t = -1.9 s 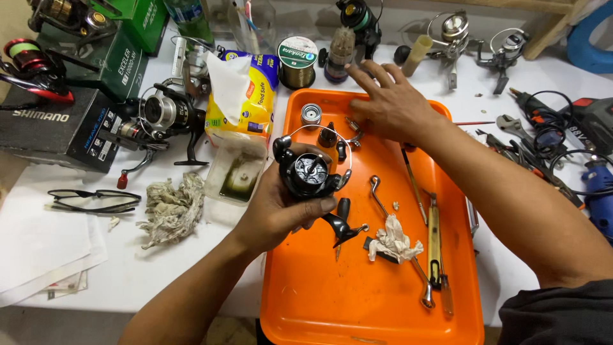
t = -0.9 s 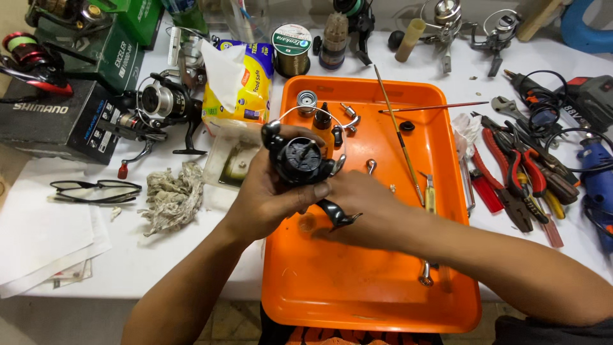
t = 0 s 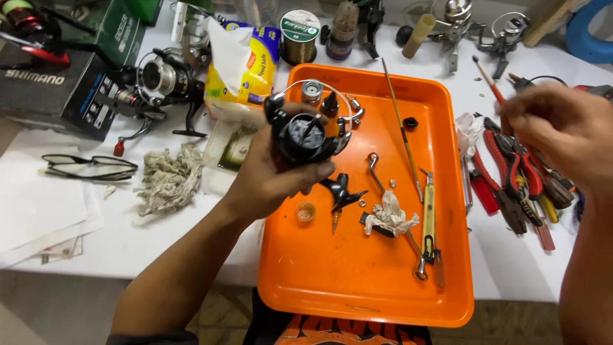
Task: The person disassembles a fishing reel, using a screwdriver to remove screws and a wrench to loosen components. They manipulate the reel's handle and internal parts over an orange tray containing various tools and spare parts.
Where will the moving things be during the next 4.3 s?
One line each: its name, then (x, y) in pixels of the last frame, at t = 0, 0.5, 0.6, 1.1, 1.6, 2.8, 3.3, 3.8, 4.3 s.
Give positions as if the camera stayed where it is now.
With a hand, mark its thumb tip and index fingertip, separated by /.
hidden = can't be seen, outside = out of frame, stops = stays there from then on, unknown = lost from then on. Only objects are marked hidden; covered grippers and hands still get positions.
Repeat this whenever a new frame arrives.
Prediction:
black spinning fishing reel: (305, 139) (300, 127) (300, 129) (310, 135) (312, 136) (353, 183) (361, 199) (360, 190) (362, 196)
red-handled paintbrush: (499, 96) (356, 235) (350, 224) (346, 223) (349, 228) (496, 254) (510, 241) (522, 235) (509, 264)
left hand: (331, 169)/(317, 123) (326, 149)/(309, 112) (327, 150)/(309, 112) (335, 154)/(318, 122) (337, 155)/(321, 125) (361, 207)/(361, 164) (364, 221)/(373, 184) (364, 219)/(375, 180) (370, 220)/(375, 180)
right hand: (515, 114)/(499, 108) (339, 240)/(326, 232) (330, 227)/(319, 219) (327, 225)/(317, 215) (328, 226)/(319, 220) (446, 230)/(429, 212) (460, 218)/(443, 210) (478, 216)/(461, 211) (447, 233)/(434, 220)

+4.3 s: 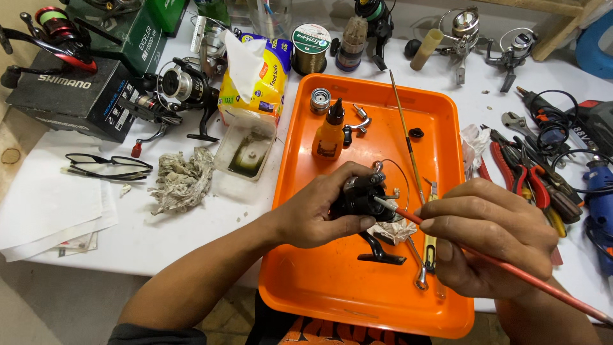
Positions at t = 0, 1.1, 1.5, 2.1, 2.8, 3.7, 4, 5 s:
black spinning fishing reel: (363, 199) (358, 200) (323, 166) (309, 149) (289, 143) (306, 151) (318, 154) (306, 148)
red-handled paintbrush: (493, 260) (507, 228) (537, 191) (466, 144) (359, 251) (347, 240) (347, 240) (358, 246)
left hand: (371, 223)/(376, 184) (363, 224)/(372, 195) (326, 193)/(342, 154) (310, 175)/(326, 139) (297, 167)/(307, 128) (314, 174)/(320, 135) (326, 175)/(335, 136) (314, 167)/(322, 128)
right hand: (442, 234)/(430, 222) (452, 213)/(436, 211) (525, 184)/(487, 175) (482, 158)/(450, 109) (358, 263)/(353, 230) (342, 248)/(360, 242) (352, 247)/(354, 240) (388, 210)/(390, 197)

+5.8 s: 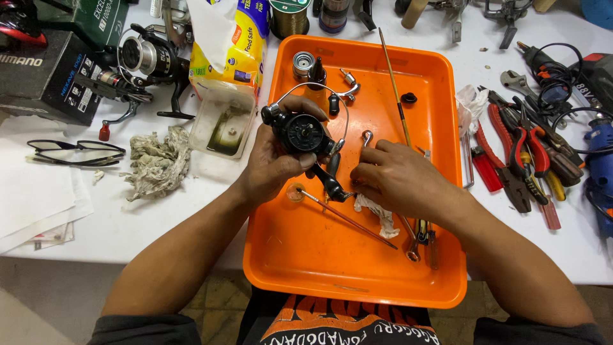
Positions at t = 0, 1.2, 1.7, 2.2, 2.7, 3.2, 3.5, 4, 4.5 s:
black spinning fishing reel: (303, 135) (311, 144) (331, 162) (343, 166) (343, 164) (346, 173) stops
small silver hex nut: hidden (396, 154) (392, 134) (386, 168) hidden hidden hidden hidden hidden
small crumpled white tissue: (377, 212) (386, 223) stops
left hand: (309, 159)/(319, 111) (315, 167)/(326, 119) (339, 179)/(350, 139) (346, 180)/(357, 150) (347, 181)/(356, 150) (353, 190)/(364, 154) stops
right hand: (361, 190)/(359, 178) (405, 152)/(403, 139) (400, 134)/(392, 122) (402, 169)/(395, 160) (390, 160)/(377, 149) (369, 177)/(369, 165) (371, 173)/(371, 167) (367, 174)/(372, 171) (368, 172)/(374, 171)

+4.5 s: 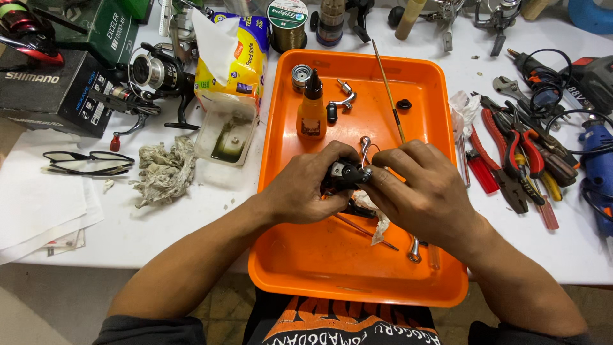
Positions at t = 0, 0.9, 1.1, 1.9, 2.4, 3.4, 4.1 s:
right hand: (361, 174)/(368, 173) (362, 182)/(369, 171) (363, 180)/(367, 175) (363, 183)/(369, 171) (362, 180)/(366, 176) (357, 195)/(362, 177) (356, 193)/(360, 174)

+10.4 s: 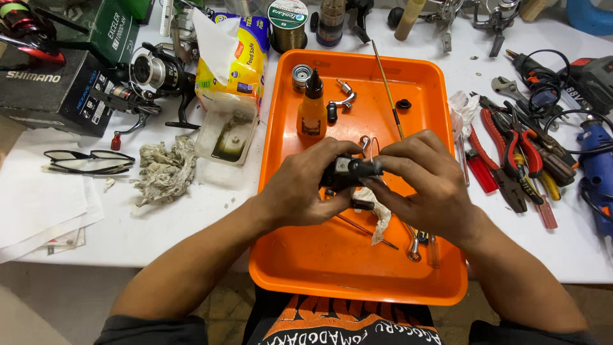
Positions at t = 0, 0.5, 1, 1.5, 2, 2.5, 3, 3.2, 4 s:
black spinning fishing reel: (349, 172) (345, 173) (343, 172) (351, 172) (344, 167) (344, 173) (344, 174) (345, 173) (337, 157)
right hand: (368, 175)/(369, 165) (368, 174)/(370, 173) (368, 172)/(370, 168) (367, 172)/(373, 168) (371, 170)/(374, 160) (367, 173)/(371, 169) (366, 172)/(372, 173) (367, 172)/(373, 170) (428, 125)/(408, 136)

